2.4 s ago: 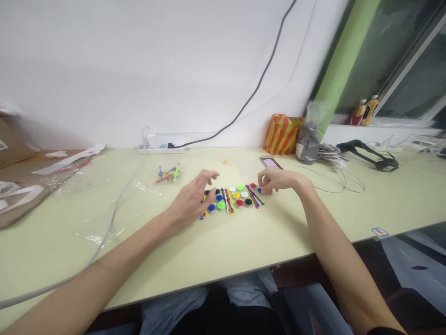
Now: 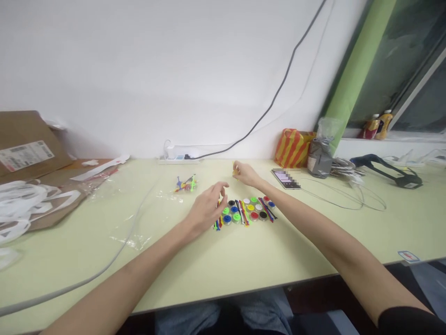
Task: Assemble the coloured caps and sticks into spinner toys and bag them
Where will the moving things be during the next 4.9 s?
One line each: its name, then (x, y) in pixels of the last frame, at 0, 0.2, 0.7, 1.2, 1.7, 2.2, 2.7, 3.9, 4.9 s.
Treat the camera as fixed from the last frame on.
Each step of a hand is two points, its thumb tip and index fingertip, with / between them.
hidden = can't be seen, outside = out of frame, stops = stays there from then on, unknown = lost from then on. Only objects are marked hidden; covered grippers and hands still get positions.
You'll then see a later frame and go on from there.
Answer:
yellow cap: (236, 171) (235, 179) (238, 190) (236, 197) (234, 195) (233, 195) (232, 188) (231, 197) (234, 200)
yellow stick: (233, 179) (231, 180) (240, 188) (240, 190) (238, 190) (238, 190) (235, 186) (265, 198) hidden
left hand: (227, 197)/(230, 189) (231, 195)/(230, 185) (237, 200)/(236, 192) (234, 200)/(231, 196) (233, 199)/(230, 195) (232, 199)/(232, 191) (233, 195)/(231, 189) (232, 200)/(230, 201) (239, 206)/(232, 200)
right hand: (236, 176)/(234, 171) (231, 182)/(232, 178) (235, 195)/(235, 193) (280, 160)/(276, 165) (299, 172)/(295, 179) (286, 163)/(282, 169) (235, 193)/(231, 187) (264, 192)/(272, 199) (239, 201)/(237, 202)

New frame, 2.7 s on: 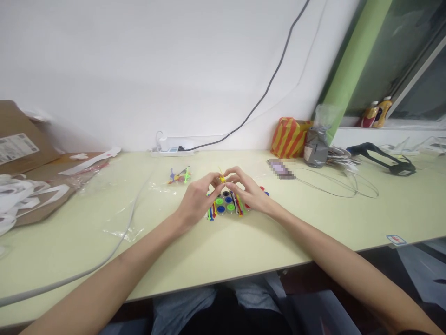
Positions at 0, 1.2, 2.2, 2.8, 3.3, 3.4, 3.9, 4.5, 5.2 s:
yellow cap: (222, 179) (222, 188) (225, 191) (268, 191) (272, 200) stops
yellow stick: (226, 177) (258, 188) hidden (263, 198) stops
left hand: (225, 185)/(223, 180) (224, 191)/(222, 192) (231, 196)/(224, 191) (226, 191)/(227, 182) (224, 190)/(226, 182) (224, 190)/(226, 181) (223, 190)/(227, 181) (223, 190)/(227, 182) (174, 174)/(178, 175)
right hand: (227, 184)/(223, 178) (258, 183)/(265, 190) (230, 191)/(229, 193) (270, 191)/(271, 192) (275, 184)/(273, 184) (285, 171)/(281, 169) (296, 171)/(292, 166) (298, 169)/(293, 159) (269, 175)/(258, 170)

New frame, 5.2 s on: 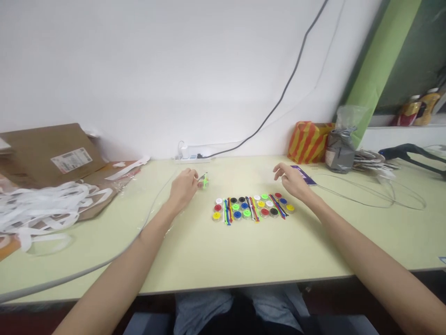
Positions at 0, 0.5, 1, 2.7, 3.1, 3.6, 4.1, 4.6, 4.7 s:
clear plastic bag: (195, 182) (200, 184) (203, 179) (192, 152) (194, 155) (177, 157) (169, 173) (160, 189) (160, 189)
bunch of coloured spinners: (199, 181) (203, 182) (206, 179) (217, 177) stops
green spinner with stick: (206, 181) (207, 182) (213, 178) (229, 175) stops
left hand: (195, 178)/(199, 179) (205, 189)/(206, 180) (204, 177)/(206, 171) (179, 158)/(176, 160) (180, 160)/(174, 160) (187, 166)/(177, 164) unknown
right hand: (286, 180)/(274, 174) (284, 179)/(273, 175) (283, 177)/(273, 173) (316, 178)/(311, 168) (314, 179)/(309, 170) (316, 172)/(313, 159) (290, 163)/(290, 161) (296, 167)/(293, 161) (297, 167)/(294, 161)

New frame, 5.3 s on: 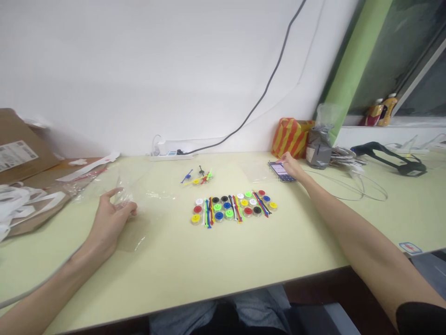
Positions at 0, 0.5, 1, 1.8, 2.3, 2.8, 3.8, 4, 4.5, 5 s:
clear plastic bag: (133, 234) (133, 234) (133, 234) (133, 234) (133, 234) (123, 224) (91, 228) (91, 228) (91, 228) hidden
left hand: (139, 206)/(123, 188) (140, 206)/(123, 188) (140, 206)/(123, 188) (138, 202)/(117, 183) (122, 210)/(103, 182) (146, 221)/(152, 204) (178, 174)/(175, 156) (185, 182)/(195, 166) (164, 185)/(166, 170) (164, 179)/(166, 170)
right hand: (283, 165)/(281, 159) (284, 166)/(281, 160) (285, 169)/(280, 161) (288, 165)/(283, 159) (292, 166)/(288, 153) (291, 166)/(293, 155) (265, 174)/(255, 164) (263, 183)/(251, 179) (255, 183)/(251, 182) (257, 172)/(254, 173)

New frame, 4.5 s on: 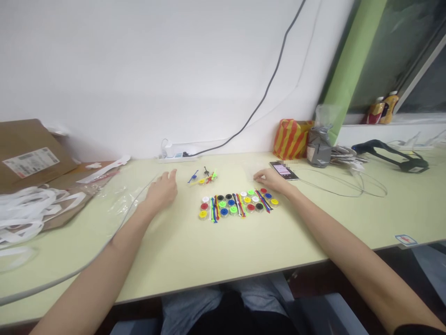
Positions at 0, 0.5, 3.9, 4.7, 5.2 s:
clear plastic bag: (131, 195) (131, 195) (135, 204) (196, 170) (257, 163)
clear plastic bag: (115, 216) hidden (134, 219) (194, 184) (253, 169)
left hand: (172, 185)/(174, 170) (173, 179)/(174, 171) (137, 197)/(146, 184) (142, 180)/(140, 169) (116, 208)/(118, 200)
right hand: (257, 182)/(253, 181) (259, 171)/(256, 172) (136, 215)/(144, 196) (214, 172)/(211, 147) (256, 166)/(261, 156)

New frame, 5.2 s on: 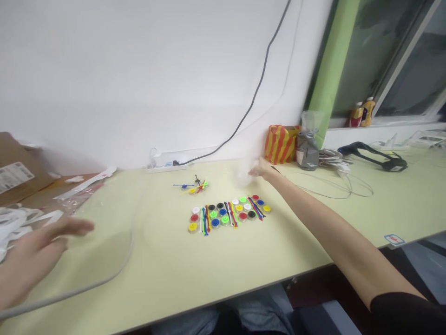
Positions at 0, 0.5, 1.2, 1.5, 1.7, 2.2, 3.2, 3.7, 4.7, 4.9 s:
clear plastic bag: (246, 172) (239, 182) stops
green cap: (206, 184) (206, 184) (206, 184) (206, 184) (208, 187) (208, 178) (183, 202) (188, 212) hidden hidden
green spinner with stick: (207, 183) (207, 183) (207, 183) (207, 183) (209, 184) (210, 174) (217, 188) (217, 188) (198, 198) (197, 198)
right hand: (248, 174)/(253, 162) (252, 167)/(253, 154) (245, 185)/(243, 187) (218, 184)/(208, 184) (209, 182)/(205, 184) (213, 179)/(210, 180) (211, 185)/(220, 188) (210, 184)/(220, 187) (200, 198)/(201, 199) (203, 197)/(201, 199)

